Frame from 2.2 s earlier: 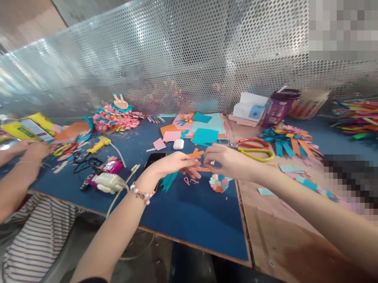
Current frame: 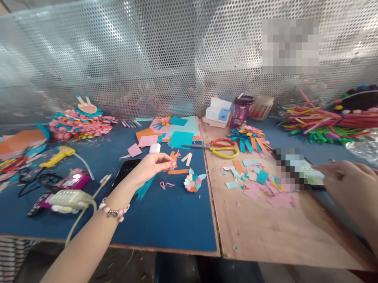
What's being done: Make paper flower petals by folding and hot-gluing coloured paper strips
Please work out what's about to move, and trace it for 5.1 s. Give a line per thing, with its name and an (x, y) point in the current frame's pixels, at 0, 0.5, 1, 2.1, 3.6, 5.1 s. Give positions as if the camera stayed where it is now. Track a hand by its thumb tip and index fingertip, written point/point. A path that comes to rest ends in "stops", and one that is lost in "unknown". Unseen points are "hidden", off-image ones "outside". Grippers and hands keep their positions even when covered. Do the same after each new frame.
thin pink paper strip: (175, 160) (175, 159) (179, 168) (175, 152) (181, 156) (182, 172)
left hand: (174, 164)/(175, 165) (175, 164)/(175, 166) (178, 172)/(181, 170) (173, 158)/(174, 158) (179, 162)/(179, 163) (182, 176)/(182, 172)
right hand: (332, 170)/(319, 166) (332, 171)/(320, 166) (224, 158)/(216, 154) (179, 161)/(184, 165) (181, 163)/(179, 163) unknown

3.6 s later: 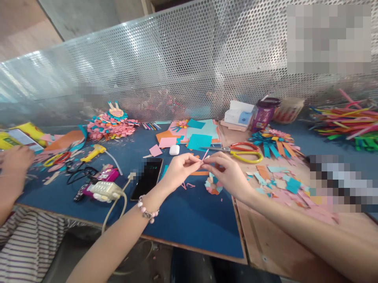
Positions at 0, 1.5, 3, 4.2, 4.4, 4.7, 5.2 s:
thin pink paper strip: (204, 157) (204, 173) (208, 180) (207, 168) (206, 165) (204, 163) (205, 162)
left hand: (203, 163)/(202, 164) (205, 177)/(204, 173) (207, 183)/(206, 182) (204, 169)/(204, 169) (203, 168)/(203, 167) stops

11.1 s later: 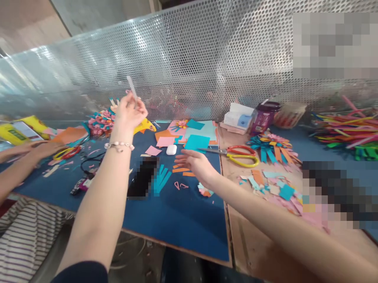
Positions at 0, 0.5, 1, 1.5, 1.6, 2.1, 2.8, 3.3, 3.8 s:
yellow hot glue gun: (144, 126) (168, 134) (209, 147) (234, 177) (229, 180) stops
thin pink paper strip: hidden (203, 94) (232, 145) (193, 145) (195, 149) (198, 156) stops
left hand: (133, 96)/(135, 98) (204, 100)/(209, 101) (229, 154)/(230, 150) (195, 148)/(193, 150) (196, 152)/(194, 154) (198, 158)/(197, 161) stops

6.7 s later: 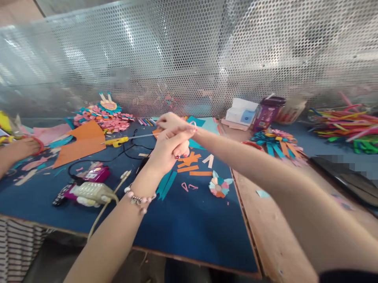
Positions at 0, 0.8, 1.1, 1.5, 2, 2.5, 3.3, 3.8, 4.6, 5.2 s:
thin pink paper strip: (194, 125) (232, 176) stops
left hand: (194, 131)/(197, 133) (229, 180)/(227, 180) (232, 182)/(228, 183) stops
right hand: (177, 117)/(168, 130) (239, 177)/(233, 181) (238, 179)/(235, 184) (239, 179)/(236, 186) (239, 179)/(233, 182) (239, 179)/(233, 182) (240, 178)/(235, 185) (239, 179)/(236, 187) (239, 179)/(234, 185) (238, 179)/(233, 184)

